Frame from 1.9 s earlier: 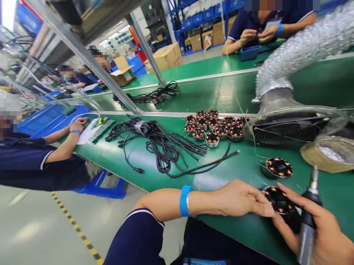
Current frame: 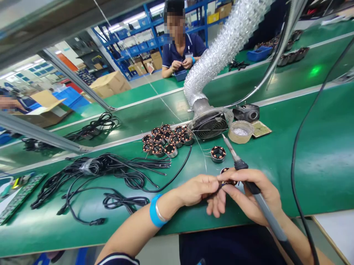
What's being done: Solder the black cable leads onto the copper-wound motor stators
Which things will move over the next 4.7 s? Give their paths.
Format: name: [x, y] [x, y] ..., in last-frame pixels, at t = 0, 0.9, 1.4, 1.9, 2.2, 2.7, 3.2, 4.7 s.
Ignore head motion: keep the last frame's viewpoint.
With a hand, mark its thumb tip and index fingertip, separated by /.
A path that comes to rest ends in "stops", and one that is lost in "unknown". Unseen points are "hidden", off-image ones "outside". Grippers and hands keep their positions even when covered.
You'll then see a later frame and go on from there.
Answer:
soldering iron: [258, 197] hidden hidden [237, 184] [246, 193] [266, 186] [278, 188] [259, 199]
copper-wound motor stator: [230, 178] hidden hidden [219, 177] [223, 177] [227, 175] stops

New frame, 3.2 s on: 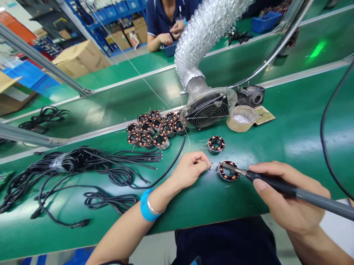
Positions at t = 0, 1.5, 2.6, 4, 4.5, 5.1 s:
soldering iron: [295, 192] [273, 207] [274, 207] [245, 181] [277, 206] [271, 212]
right hand: [254, 175]/[251, 170] [241, 187]/[235, 178] [242, 186]/[235, 178] [220, 166]/[214, 162] [247, 186]/[237, 170] [245, 193]/[234, 178]

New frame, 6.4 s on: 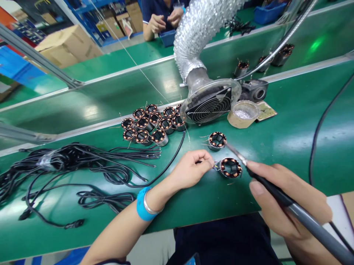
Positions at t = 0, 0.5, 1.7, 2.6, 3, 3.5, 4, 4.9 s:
soldering iron: [289, 204] [249, 187] [255, 186] [299, 191] [298, 211] [311, 212] [294, 201] [259, 198]
black cable: [105, 200] [104, 201] [110, 205] [113, 203] stops
thin silver solder wire: [154, 87] [154, 87] [147, 93] [151, 94] stops
left hand: [213, 163]/[211, 168] [218, 169]/[210, 173] [213, 169]/[209, 175] [212, 169]/[211, 175] [214, 169]/[211, 176] [214, 169]/[211, 176] [215, 168]/[210, 176] [222, 172]/[216, 180]
right hand: [253, 180]/[251, 164] [226, 168]/[217, 165] [230, 167]/[222, 161] [262, 180]/[255, 173] [259, 193]/[253, 185] [268, 193]/[262, 182] [254, 172]/[258, 159] [231, 175]/[230, 175]

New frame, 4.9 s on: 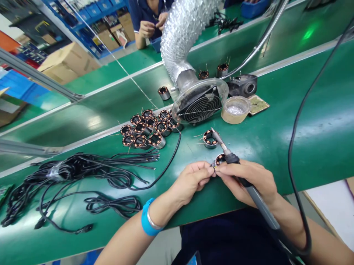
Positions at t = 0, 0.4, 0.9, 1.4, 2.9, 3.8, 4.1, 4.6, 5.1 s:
soldering iron: [251, 190] [251, 177] [250, 178] [285, 190] [306, 209] [279, 159] [245, 177] [245, 179] [247, 180]
black cable: [113, 205] [114, 206] [116, 207] [116, 207] [118, 207] [116, 207] [116, 206] [116, 201] [116, 197]
thin silver solder wire: [145, 96] [145, 96] [145, 96] [145, 96] [145, 96] [141, 100] [142, 97] [136, 97] [136, 97]
left hand: [216, 169]/[212, 176] [214, 166]/[210, 174] [214, 163]/[211, 174] [212, 166]/[212, 175] [217, 164]/[211, 175] [214, 163]/[211, 173] [217, 168]/[207, 170] [211, 162]/[206, 169] [220, 169]/[212, 171]
right hand: [224, 171]/[222, 171] [222, 166]/[221, 158] [224, 166]/[225, 156] [249, 171]/[247, 153] [264, 190]/[255, 183] [250, 142]/[245, 133] [222, 165]/[218, 163] [223, 166]/[217, 163] [224, 172]/[217, 168]

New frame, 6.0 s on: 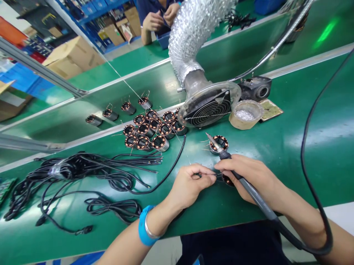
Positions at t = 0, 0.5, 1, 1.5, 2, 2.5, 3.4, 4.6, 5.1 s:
black cable: [113, 208] [114, 209] [111, 215] [116, 214] [117, 213] [117, 210] stops
thin silver solder wire: [141, 98] [141, 98] [141, 98] [146, 99] [146, 99] [146, 99] [148, 101] stops
left hand: [219, 177]/[216, 179] [216, 176]/[216, 187] [221, 191]/[224, 181] [213, 171]/[213, 178] [214, 171]/[212, 177] [212, 175]/[214, 178] [211, 177]/[208, 179] [216, 173]/[214, 177] [216, 174]/[213, 179]
right hand: [230, 172]/[216, 171] [227, 181]/[215, 172] [228, 174]/[219, 171] [230, 175]/[224, 163] [229, 170]/[219, 166] [230, 169]/[221, 166] [229, 170]/[225, 168] stops

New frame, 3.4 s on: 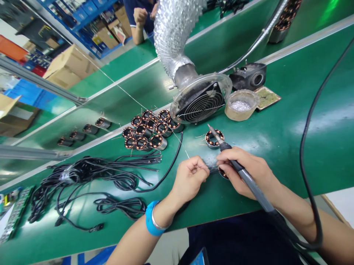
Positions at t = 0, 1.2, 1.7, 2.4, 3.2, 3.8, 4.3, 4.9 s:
soldering iron: [244, 174] [245, 175] [246, 175] [246, 176] [244, 168] [244, 169] [241, 175] [238, 189]
copper-wound motor stator: [226, 171] [226, 172] [227, 171] [227, 171] [227, 170] [227, 170] [225, 171] [226, 181]
black cable: [120, 206] [120, 207] [121, 207] [121, 206] [118, 209] [117, 208] [115, 210] [114, 211]
thin silver solder wire: [138, 102] [136, 104] [136, 104] [136, 104] [137, 101] [134, 104] [136, 100] [131, 99]
left hand: [208, 171]/[205, 174] [213, 167]/[211, 171] [213, 168]/[210, 173] [213, 167]/[211, 176] [210, 166]/[213, 172] [211, 168]/[212, 176] [210, 172]/[214, 179] [212, 179]/[217, 193]
right hand: [224, 163]/[219, 162] [224, 163]/[219, 161] [224, 163]/[219, 161] [226, 167]/[219, 161] [223, 164]/[214, 155] [223, 166]/[214, 158] [221, 167]/[211, 162] [223, 174]/[212, 174]

